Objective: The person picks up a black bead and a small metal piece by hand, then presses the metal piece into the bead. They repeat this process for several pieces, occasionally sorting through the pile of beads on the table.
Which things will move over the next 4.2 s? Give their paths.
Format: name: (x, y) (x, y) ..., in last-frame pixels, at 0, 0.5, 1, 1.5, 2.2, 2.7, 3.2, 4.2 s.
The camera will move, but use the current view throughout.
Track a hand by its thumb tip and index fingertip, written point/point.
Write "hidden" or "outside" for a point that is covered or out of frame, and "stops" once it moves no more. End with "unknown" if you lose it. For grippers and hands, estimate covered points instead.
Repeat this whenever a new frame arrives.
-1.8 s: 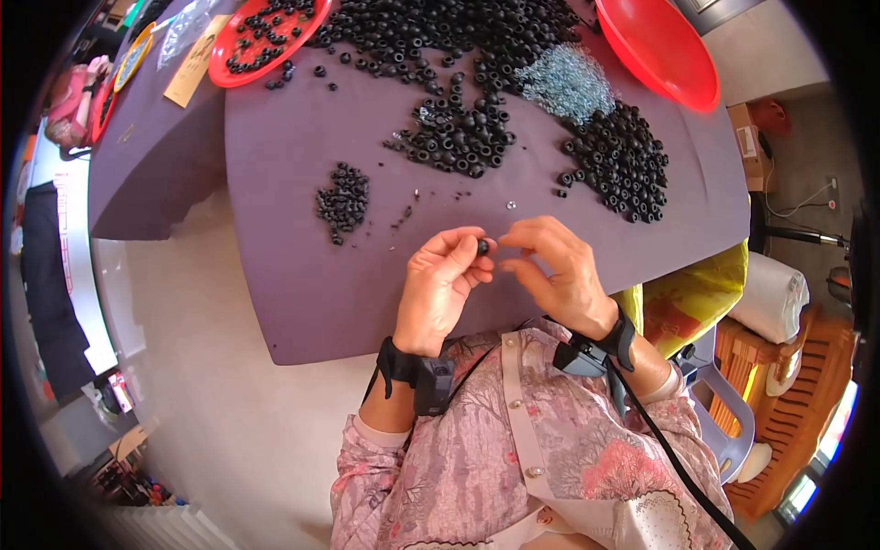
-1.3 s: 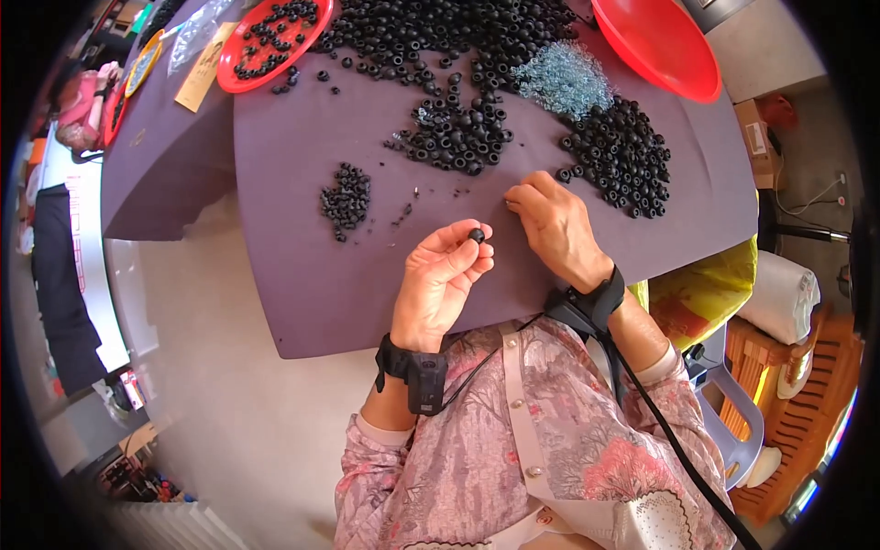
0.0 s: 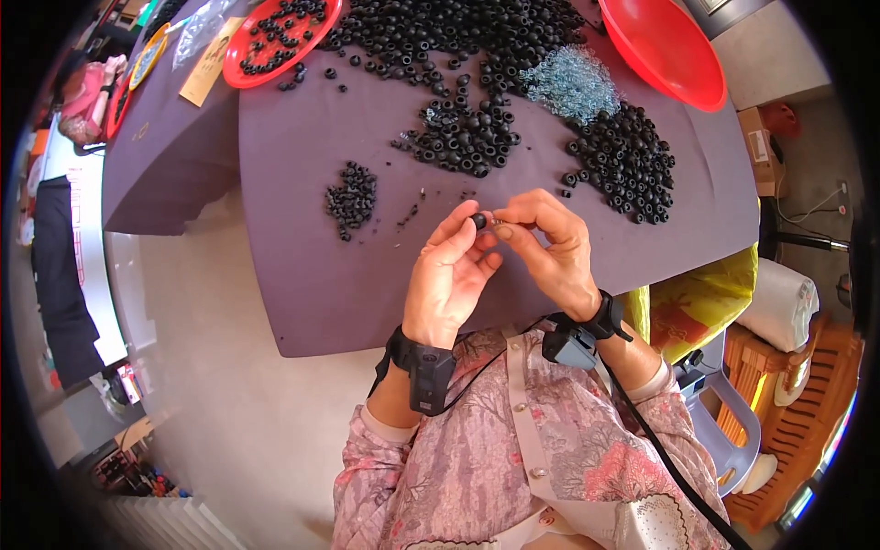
black bead: (478, 220) (462, 216) (416, 224) (417, 224) (461, 226) (498, 263) hidden hidden
left hand: (465, 223)/(471, 208) (448, 216)/(457, 205) (403, 227)/(408, 212) (406, 230)/(408, 214) (447, 232)/(447, 216) (489, 262)/(476, 238) (491, 226)/(504, 220) (424, 232)/(427, 219)
right hand: (503, 231)/(498, 219) (491, 229)/(471, 205) (422, 157)/(410, 145) (422, 159)/(409, 155) (485, 227)/(473, 216) (509, 275)/(493, 260) (610, 198)/(612, 178) (446, 160)/(436, 149)

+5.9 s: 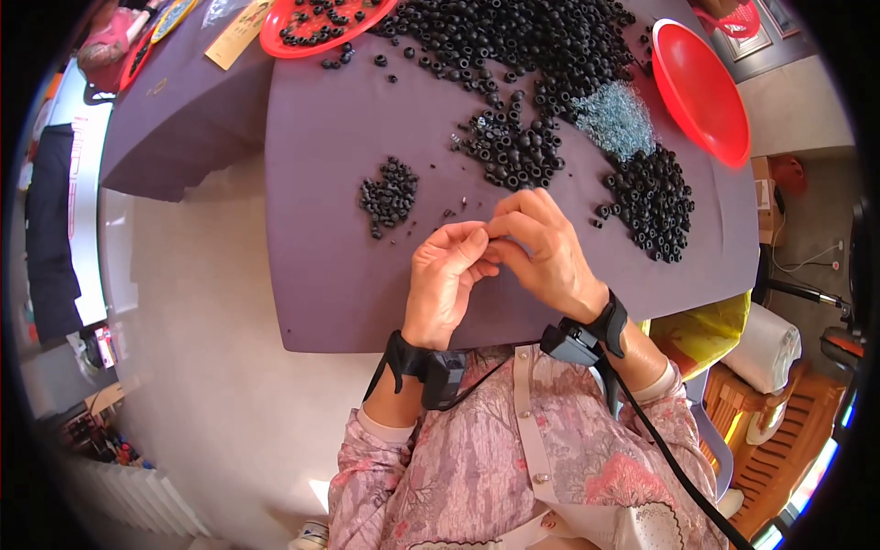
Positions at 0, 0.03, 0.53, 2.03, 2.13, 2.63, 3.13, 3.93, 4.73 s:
black bead: hidden hidden (495, 234) (466, 220) (460, 217) (454, 227) (474, 235) (504, 246) (530, 249)
small black insert: hidden hidden (522, 240) (516, 214) (516, 214) (516, 214) (516, 214) hidden (518, 243)
left hand: (470, 229)/(483, 219) (474, 234)/(485, 225) (484, 249)/(483, 236) (454, 221)/(464, 204) (448, 222)/(456, 201) (444, 227)/(454, 214) (496, 251)/(505, 246) (490, 243)/(502, 233) (514, 243)/(525, 232)
right hand: (501, 240)/(495, 226) (505, 247)/(499, 233) (541, 254)/(539, 242) (475, 144)/(470, 138) (469, 136)/(464, 132) (480, 178)/(475, 166) (526, 270)/(520, 254) (545, 229)/(542, 216) (552, 257)/(547, 251)

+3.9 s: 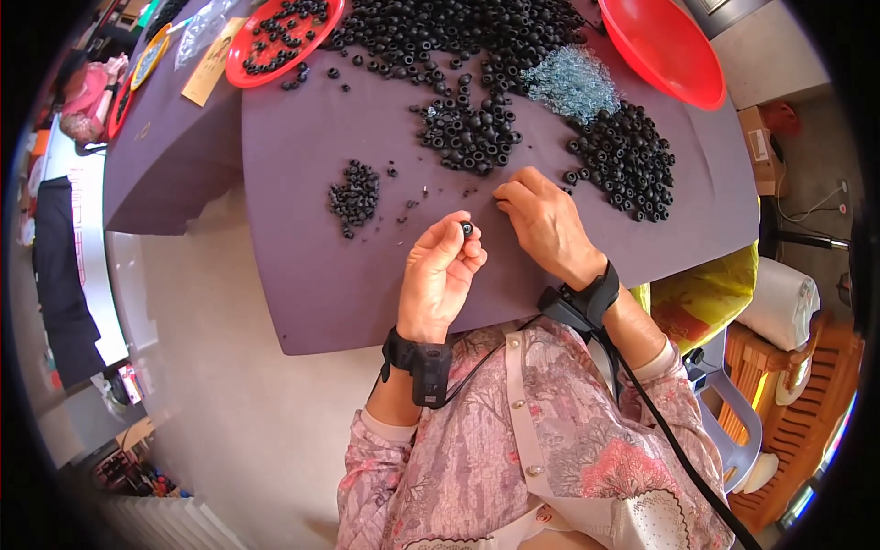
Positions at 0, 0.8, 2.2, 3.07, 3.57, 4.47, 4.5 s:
black bead: (466, 228) (490, 227) (513, 224) (516, 222) stops
left hand: (451, 227)/(463, 215) (472, 223)/(484, 211) (495, 226)/(507, 210) (501, 223)/(510, 207) stops
right hand: (511, 205)/(505, 193) (513, 231)/(506, 225) (536, 230)/(535, 221) (540, 230)/(539, 218) stops

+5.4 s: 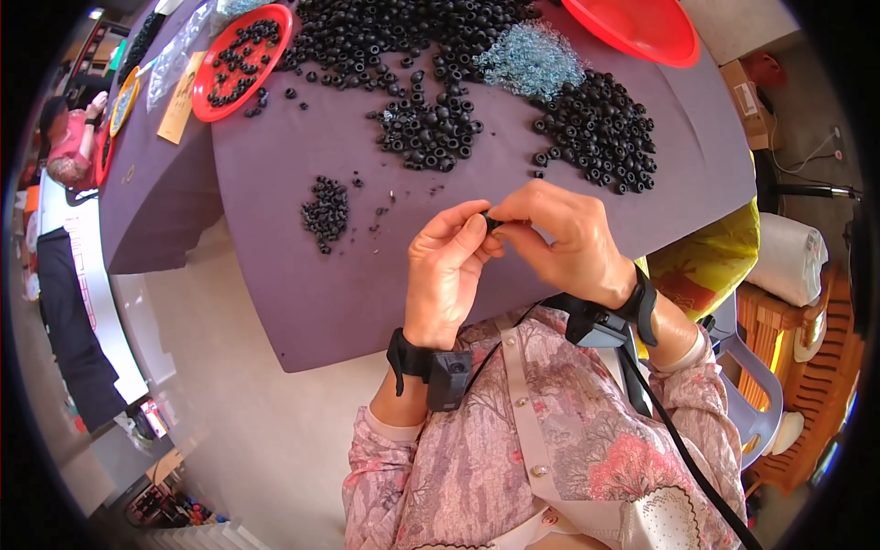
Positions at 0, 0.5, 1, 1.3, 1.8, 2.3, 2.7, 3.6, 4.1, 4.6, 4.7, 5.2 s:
black bead: (490, 221) (493, 229) (499, 224) (507, 246) hidden hidden hidden hidden hidden hidden hidden hidden
black bead: hidden hidden hidden hidden hidden hidden hidden (402, 230) (404, 229) (387, 230) (376, 234) (372, 237)
left hand: (474, 217)/(482, 200) (475, 227)/(486, 213) (486, 224)/(492, 206) (494, 239)/(487, 214) (498, 213)/(510, 203) (401, 224)/(408, 214) (399, 232)/(405, 219) (384, 227)/(395, 215) (396, 239)/(400, 219) (380, 236)/(382, 219) (370, 242)/(370, 225) (364, 245)/(364, 229)
right hand: (511, 227)/(506, 213) (513, 230)/(509, 215) (517, 227)/(516, 210) (523, 258)/(503, 233) (556, 201)/(548, 180) (598, 139)/(582, 112) (458, 126)/(451, 121) (417, 230)/(402, 215) (425, 228)/(414, 219) (428, 225)/(428, 216) (427, 218)/(424, 210) (432, 198)/(427, 190)

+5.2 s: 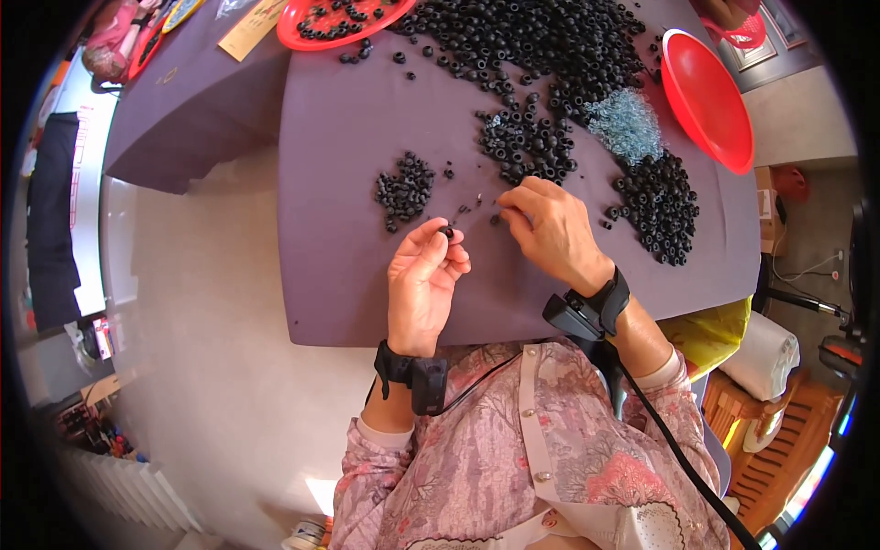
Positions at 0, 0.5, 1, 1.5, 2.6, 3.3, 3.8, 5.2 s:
black bead: (447, 232) (454, 238) (456, 237) (458, 236) (504, 280) (556, 216) (559, 202) (562, 203)
right hand: (512, 214)/(510, 206) (505, 119)/(504, 113) (504, 122)/(496, 117) (515, 126)/(510, 130) (506, 285)/(501, 275) (560, 223)/(556, 209) (563, 208)/(559, 192) (555, 260)/(552, 243)

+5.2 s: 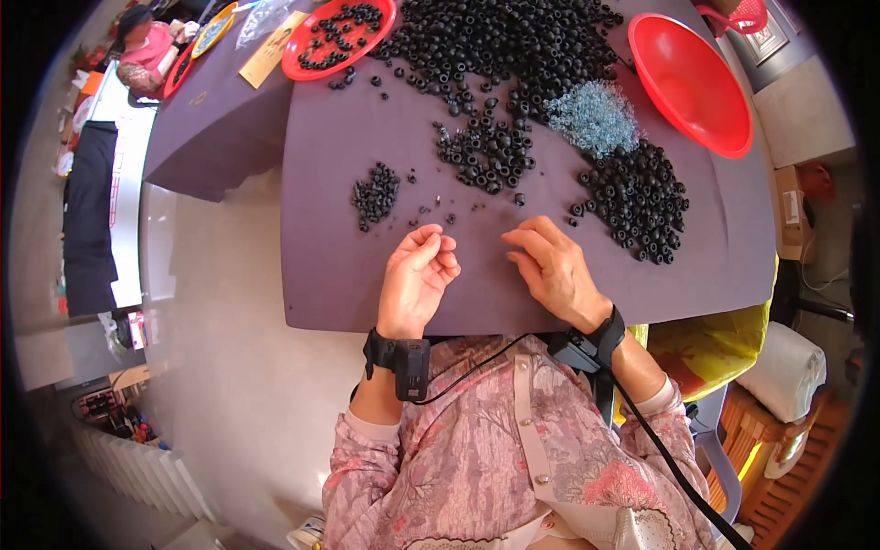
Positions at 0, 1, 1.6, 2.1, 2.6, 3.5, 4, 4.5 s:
left hand: (430, 236)/(434, 228) (407, 218)/(417, 215) (424, 208)/(435, 204) (445, 144)/(454, 138) (473, 162)/(484, 159) (524, 274)/(536, 288) (573, 288)/(594, 290) (579, 295)/(605, 302)
right hand: (518, 256)/(512, 238) (507, 203)/(500, 195) (531, 224)/(524, 217) (476, 273)/(467, 263) (511, 260)/(505, 251) (469, 334)/(457, 310) (473, 348)/(457, 322) (482, 339)/(459, 323)

